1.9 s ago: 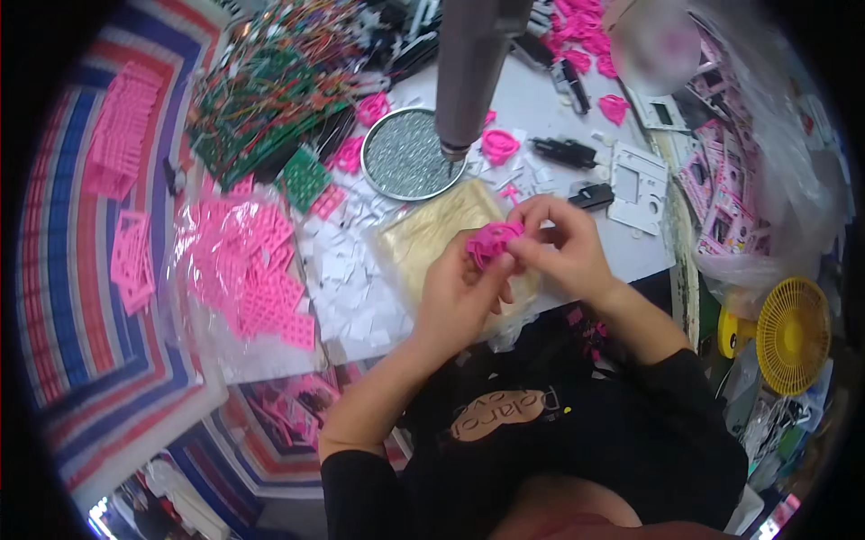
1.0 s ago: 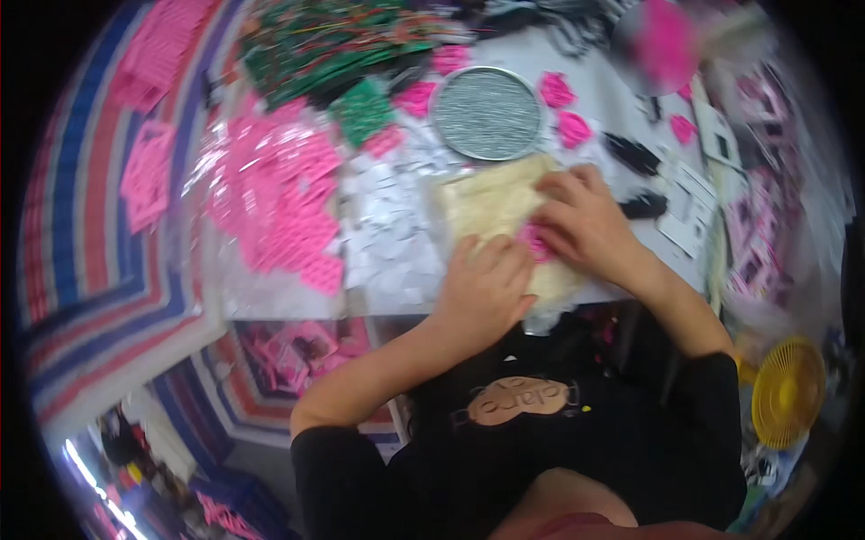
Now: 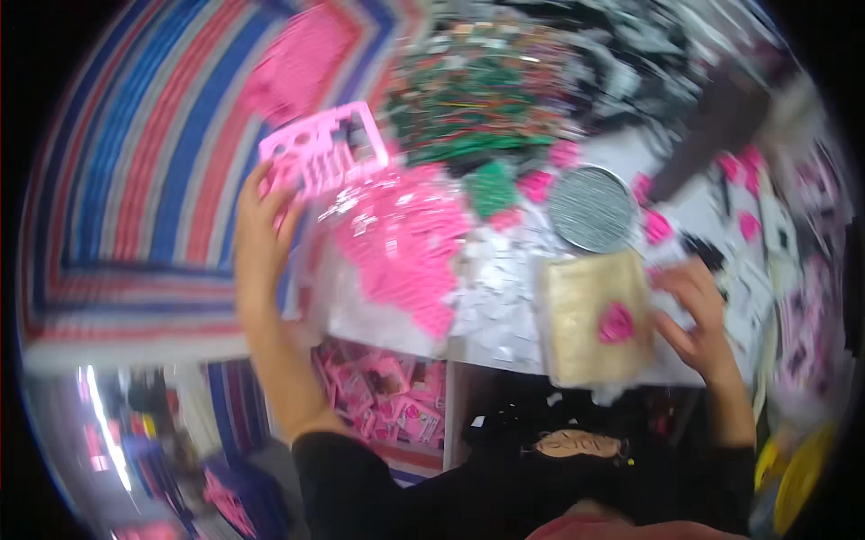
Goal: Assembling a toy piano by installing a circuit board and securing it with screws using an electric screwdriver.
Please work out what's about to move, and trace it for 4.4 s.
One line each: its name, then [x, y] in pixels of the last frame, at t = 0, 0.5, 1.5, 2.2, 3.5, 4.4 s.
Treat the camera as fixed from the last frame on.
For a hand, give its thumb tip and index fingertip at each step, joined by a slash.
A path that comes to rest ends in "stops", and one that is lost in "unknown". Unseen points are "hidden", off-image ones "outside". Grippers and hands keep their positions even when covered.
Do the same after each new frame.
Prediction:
pink plastic toy housing panel: [324, 151] [666, 320] [617, 279] [616, 265] [556, 291] [584, 238]
printed cartoon faceplate card: hidden hidden [608, 274] [526, 286] [549, 313] [584, 269]
left hand: [297, 204]/[291, 193] [569, 346]/[541, 267] [520, 304]/[561, 285] [542, 312]/[459, 247] [480, 264]/[501, 266] [505, 257]/[512, 230]
right hand: [657, 314]/[662, 287] [662, 330]/[647, 283] [573, 359]/[554, 339] [607, 321]/[618, 255] [590, 357]/[579, 287] [630, 308]/[622, 263]

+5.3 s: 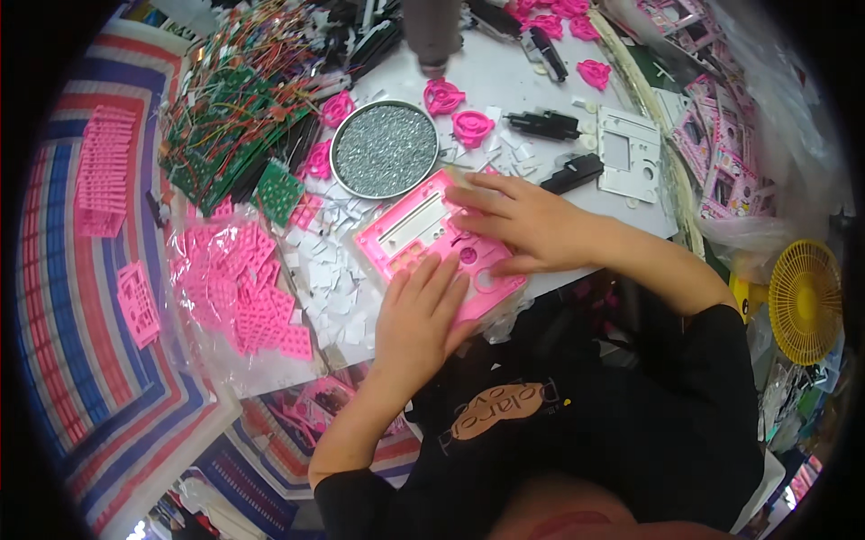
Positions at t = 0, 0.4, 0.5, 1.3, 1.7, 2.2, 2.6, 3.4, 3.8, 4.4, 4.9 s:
small white plastic disc: hidden hidden hidden hidden [580, 106] [483, 235] [475, 242] [470, 253] stops
gray electric screwdriver: [431, 30] [431, 30] [431, 30] [431, 30] [431, 30] [431, 30] [431, 30] [431, 30] [468, 31] [557, 46] [602, 232]
left hand: [470, 323]/[466, 277] [465, 331]/[459, 285] [462, 332]/[458, 284] [466, 326]/[463, 280] [470, 324]/[465, 279] [475, 263]/[484, 251] [466, 293]/[459, 274] [453, 285]/[444, 262] [401, 151]/[390, 146] [424, 196]/[403, 201] [478, 279]/[467, 274]
right hand: [492, 264]/[460, 220] [593, 86]/[592, 77] [592, 105]/[590, 93] [587, 126]/[583, 114] [581, 117]/[574, 106] [496, 232]/[479, 219] [487, 237]/[486, 228] [476, 246]/[476, 231] outside [457, 133]/[424, 62] [508, 300]/[474, 227]

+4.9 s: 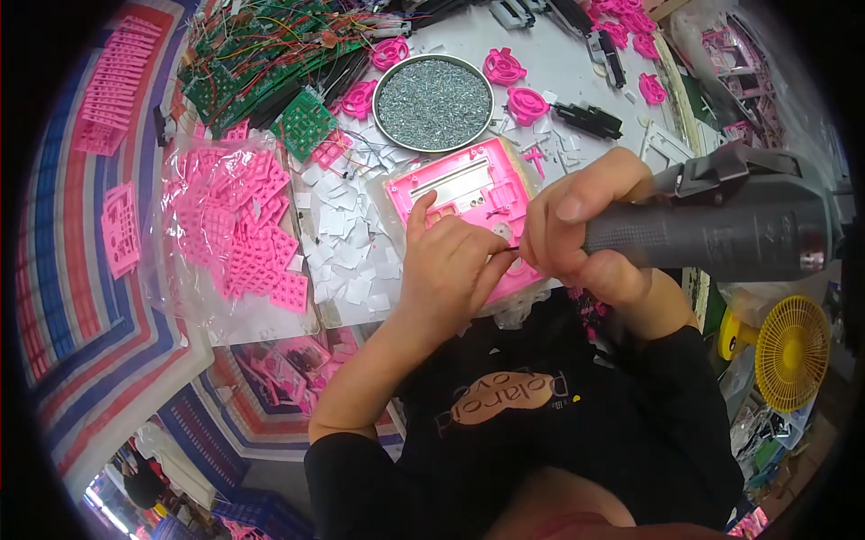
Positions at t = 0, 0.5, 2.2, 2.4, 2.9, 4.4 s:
gray electric screwdriver: [710, 229] [662, 192] outside stops
pink button keypad: hidden hidden [425, 282] [469, 338] [437, 240] [437, 240]
green and brown circuit board with wires: [304, 124] [304, 124] [304, 124] [304, 124] [304, 124] [365, 186]
left hand: [508, 257]/[500, 248] [498, 278]/[498, 241] [386, 258]/[404, 249] [403, 275]/[407, 259] [296, 177]/[287, 169] [356, 253]/[284, 225]
right hand: [586, 278]/[560, 194] [538, 226]/[536, 173] [463, 271]/[449, 271] [483, 307]/[471, 298] [456, 232]/[431, 201] [358, 146]/[335, 140]

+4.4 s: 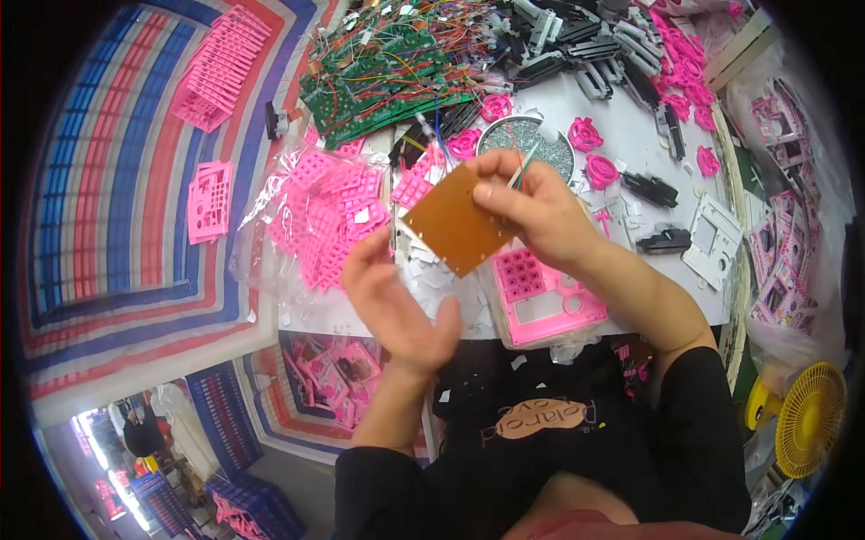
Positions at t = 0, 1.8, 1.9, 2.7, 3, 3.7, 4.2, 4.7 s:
green and brown circuit board with wires: [458, 220] [427, 256] [426, 262] [555, 299] [528, 274] [526, 277] [522, 270] [520, 266]
left hand: [456, 269]/[409, 232] [428, 273]/[426, 234] [431, 279]/[430, 240] [546, 385]/[547, 376] [500, 362]/[495, 336] [491, 308]/[487, 304] [504, 313]/[505, 293] [516, 324]/[519, 289]
right hand: [473, 186]/[453, 177] [595, 303]/[602, 316] [619, 319]/[626, 328] [564, 297]/[542, 272] [531, 264]/[513, 239] [529, 264]/[513, 242] [533, 258]/[520, 220] [544, 314]/[526, 273]

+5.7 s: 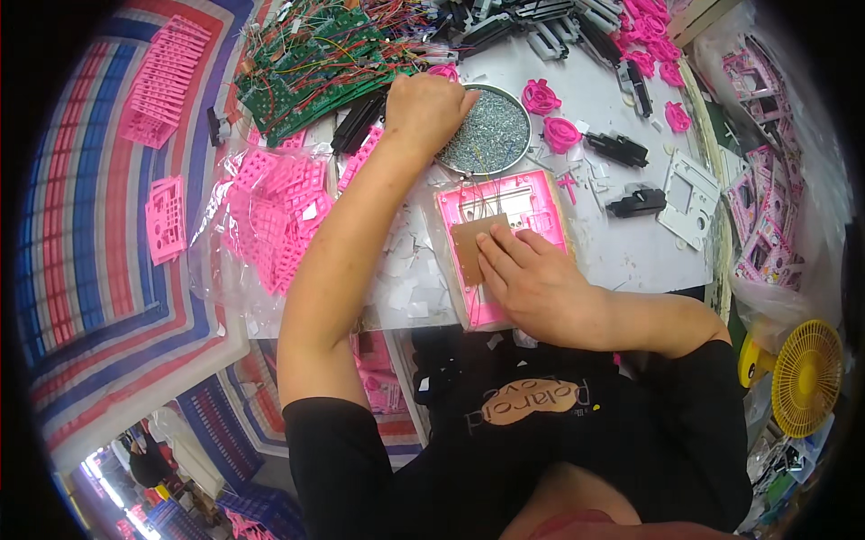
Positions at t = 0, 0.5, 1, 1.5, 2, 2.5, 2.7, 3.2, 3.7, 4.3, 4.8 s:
gray electric screwdriver: [661, 45] [661, 45] [624, 57] [642, 183] [638, 181] [627, 154] [603, 162] [643, 156] [659, 167] [592, 280] [615, 212]
left hand: [473, 99]/[449, 99] [497, 251]/[482, 249] [498, 260]/[482, 260] [514, 267]/[495, 264] [515, 260]/[497, 258] [494, 270]/[489, 262] [506, 277]/[493, 271] [499, 266]/[492, 261] [482, 187]/[475, 171] [457, 136]/[448, 141] [487, 282]/[482, 278]
right hand: [515, 293]/[490, 253] [523, 282]/[501, 258] [595, 90]/[538, 6] [505, 266]/[505, 188] [495, 260]/[506, 195] [495, 220]/[504, 176] [483, 222]/[491, 186] [498, 232]/[503, 184] [520, 236]/[530, 178] [475, 302]/[477, 274] [484, 287]/[493, 224]

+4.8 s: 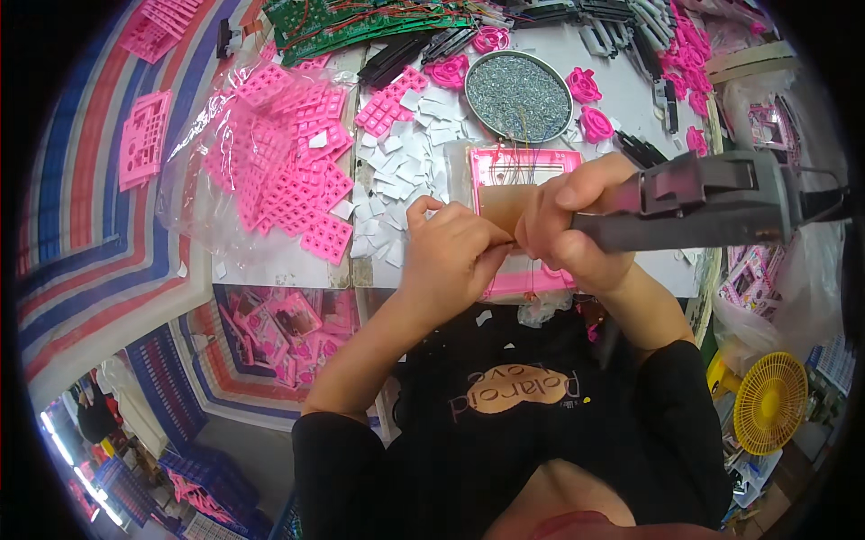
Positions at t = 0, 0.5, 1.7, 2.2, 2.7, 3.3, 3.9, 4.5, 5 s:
gray electric screwdriver: [689, 205] [615, 139] hidden hidden [607, 72] stops
small white adhesive pad: hidden hidden [484, 259] [488, 263] [495, 271] [501, 266] [506, 261] [513, 251] hidden
left hand: [503, 251]/[501, 246] [459, 238]/[451, 222] [473, 267]/[471, 257] [483, 277]/[502, 268] [483, 283]/[505, 276] [505, 274]/[501, 255] [507, 264]/[505, 257] [503, 248]/[510, 237] [508, 266]/[511, 252]
right hand: [553, 249]/[567, 186] [475, 185]/[490, 150] [524, 248]/[512, 227] [530, 268]/[525, 249] [519, 275]/[531, 261] [529, 267]/[533, 257] [531, 261]/[537, 252] [525, 267]/[535, 257] [540, 282]/[551, 275]

